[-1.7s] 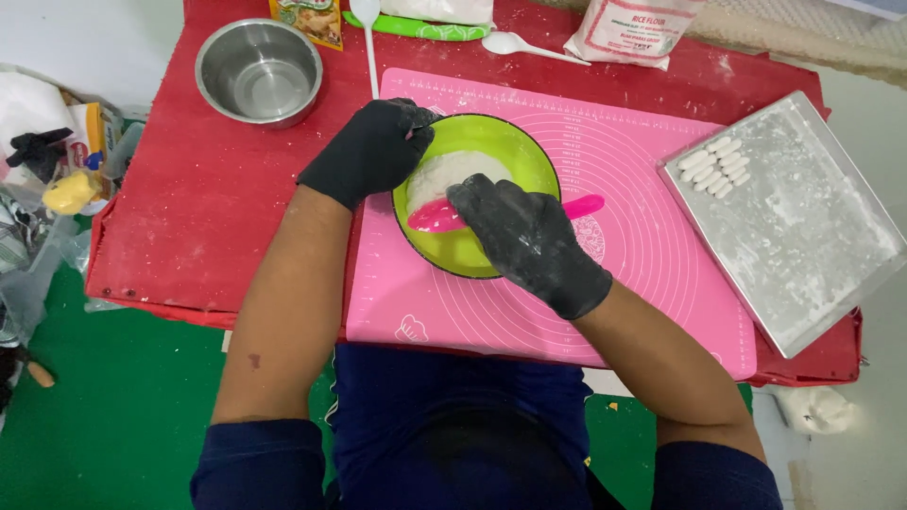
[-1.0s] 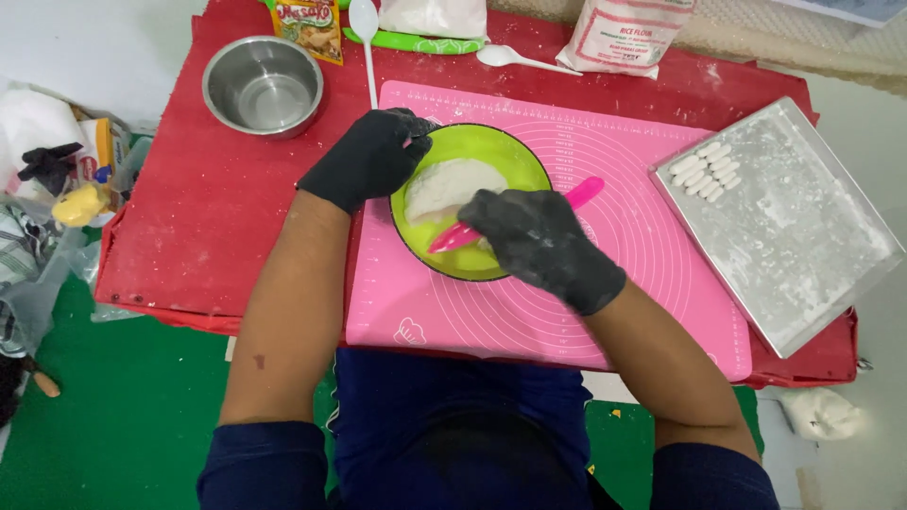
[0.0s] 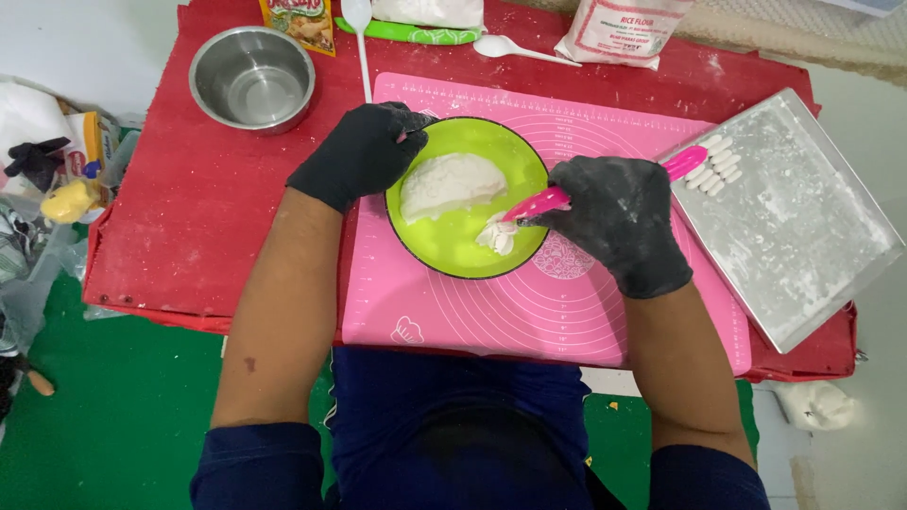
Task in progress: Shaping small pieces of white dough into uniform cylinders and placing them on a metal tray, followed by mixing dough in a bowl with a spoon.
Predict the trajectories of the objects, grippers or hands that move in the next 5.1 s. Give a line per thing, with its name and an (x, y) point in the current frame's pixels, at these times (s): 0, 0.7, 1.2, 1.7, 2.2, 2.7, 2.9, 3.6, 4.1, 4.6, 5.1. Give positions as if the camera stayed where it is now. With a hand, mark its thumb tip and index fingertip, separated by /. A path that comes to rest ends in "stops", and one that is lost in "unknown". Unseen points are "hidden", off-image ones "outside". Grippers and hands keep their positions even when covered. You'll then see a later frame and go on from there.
pink plastic rice spoon: (591, 188) (534, 161) (505, 164) stops
right hand: (535, 211)/(555, 183) (537, 183)/(502, 129) (505, 249)/(503, 216) (492, 247)/(482, 229) (488, 238)/(480, 225) (498, 231)/(491, 203) (504, 235)/(500, 208) (490, 247)/(472, 229) (512, 230)/(499, 213) (497, 248)/(489, 212) (506, 251)/(501, 227)

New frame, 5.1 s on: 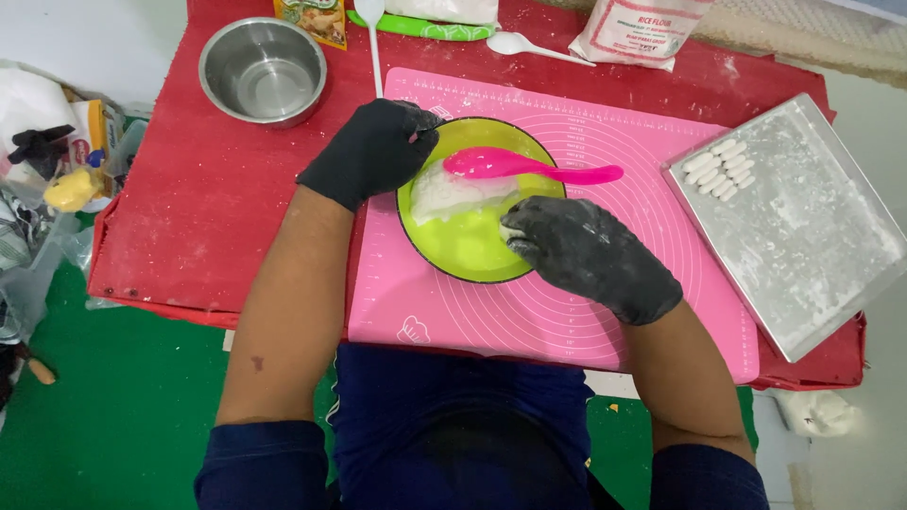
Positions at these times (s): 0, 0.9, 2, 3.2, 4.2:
lime green plate: (480, 198) (477, 196) (224, 248) (201, 218) (201, 218)
pink plastic rice spoon: (520, 166) (520, 166) (241, 189) (226, 162) (226, 162)
large white dough lump: (458, 190) (458, 190) (208, 254) (193, 223) (193, 223)
small white dough piece: (513, 232) (505, 232) hidden hidden (524, 179)
left hand: (432, 127)/(428, 141) (429, 131)/(418, 139) (118, 223)/(118, 213) (500, 170)/(501, 145) (464, 147)/(470, 128)
right hand: (516, 253)/(512, 228) (500, 242)/(494, 212) (620, 132)/(573, 152) (545, 162)/(536, 125) (518, 192)/(508, 163)

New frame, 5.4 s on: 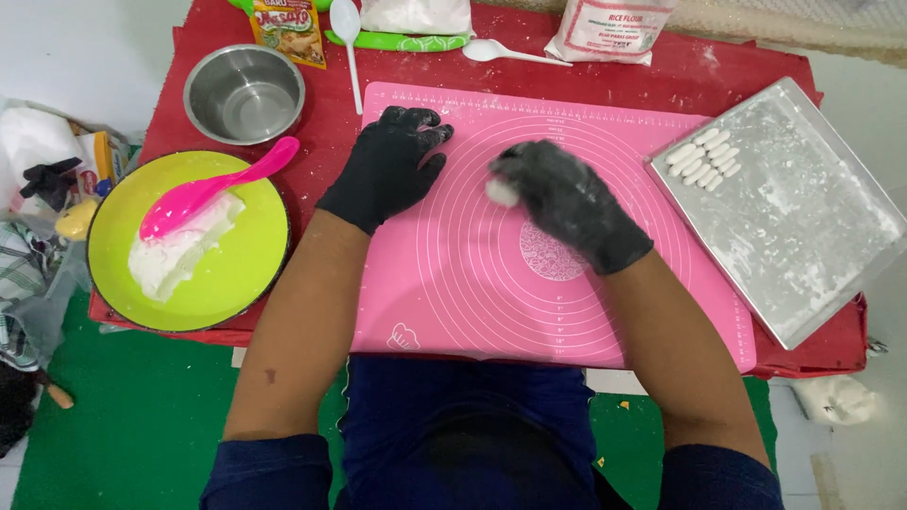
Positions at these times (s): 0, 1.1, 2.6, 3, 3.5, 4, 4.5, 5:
small white dough piece: (502, 191) hidden (513, 194) (469, 194) (456, 185) (462, 196) (510, 186) (519, 174)
right hand: (499, 192)/(487, 174) (498, 176)/(486, 162) (509, 214)/(507, 187) (473, 207)/(456, 191) (442, 187)/(445, 190) (468, 211)/(456, 198) (511, 185)/(500, 169) (517, 189)/(514, 171)

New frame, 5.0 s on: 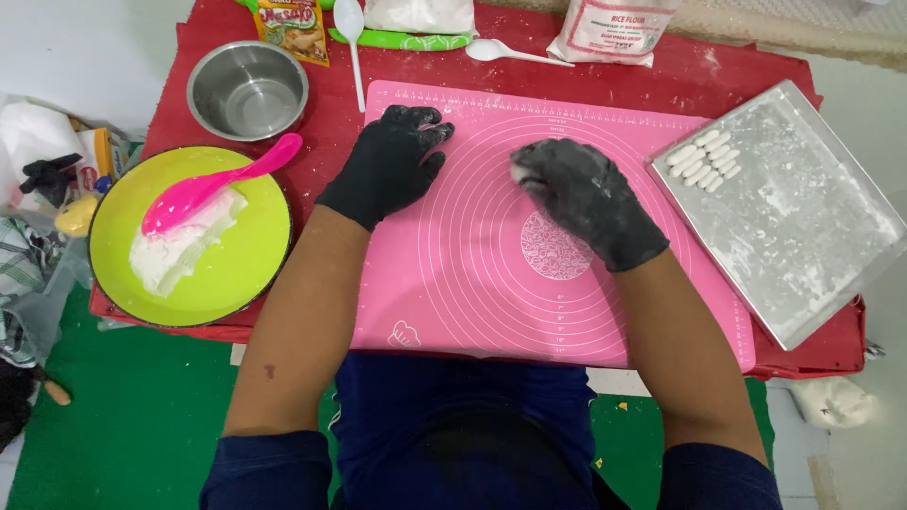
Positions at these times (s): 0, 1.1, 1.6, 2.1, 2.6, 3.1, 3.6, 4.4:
small white dough piece: (520, 173) (526, 177) (528, 177) (497, 202) (490, 176) (494, 180) (487, 174) (525, 172)
left hand: (438, 156)/(448, 129) (458, 154)/(461, 130) (459, 156)/(460, 131) (499, 212)/(501, 202) (502, 186)/(499, 176) (495, 181)/(490, 185) (499, 179)/(485, 186) (498, 167)/(499, 167)
right hand: (518, 188)/(515, 170) (527, 186)/(520, 164) (526, 191)/(520, 169) (479, 222)/(489, 185) (479, 205)/(488, 162) (491, 196)/(493, 162) (496, 193)/(491, 170) (508, 174)/(508, 158)

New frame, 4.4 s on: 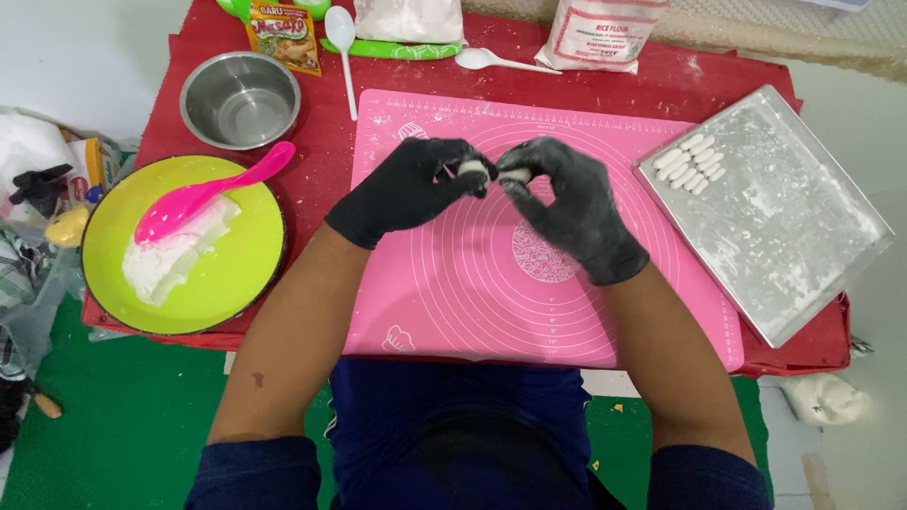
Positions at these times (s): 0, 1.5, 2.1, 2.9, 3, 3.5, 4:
small white dough piece: (514, 176) (492, 207) (494, 204) (496, 200) (496, 200) (493, 187) (513, 203)
small white dough piece: (472, 170) hidden hidden hidden hidden hidden (466, 150)
left hand: (488, 171)/(489, 171) (491, 217)/(486, 224) (488, 181)/(500, 193) (489, 199)/(495, 195) (487, 185)/(490, 190) (495, 195)/(493, 192) (469, 154)/(469, 147)
right hand: (498, 178)/(498, 162) (477, 222)/(496, 196) (491, 196)/(488, 171) (479, 208)/(476, 181) (478, 201)/(479, 174) (485, 195)/(482, 165) (504, 219)/(497, 204)

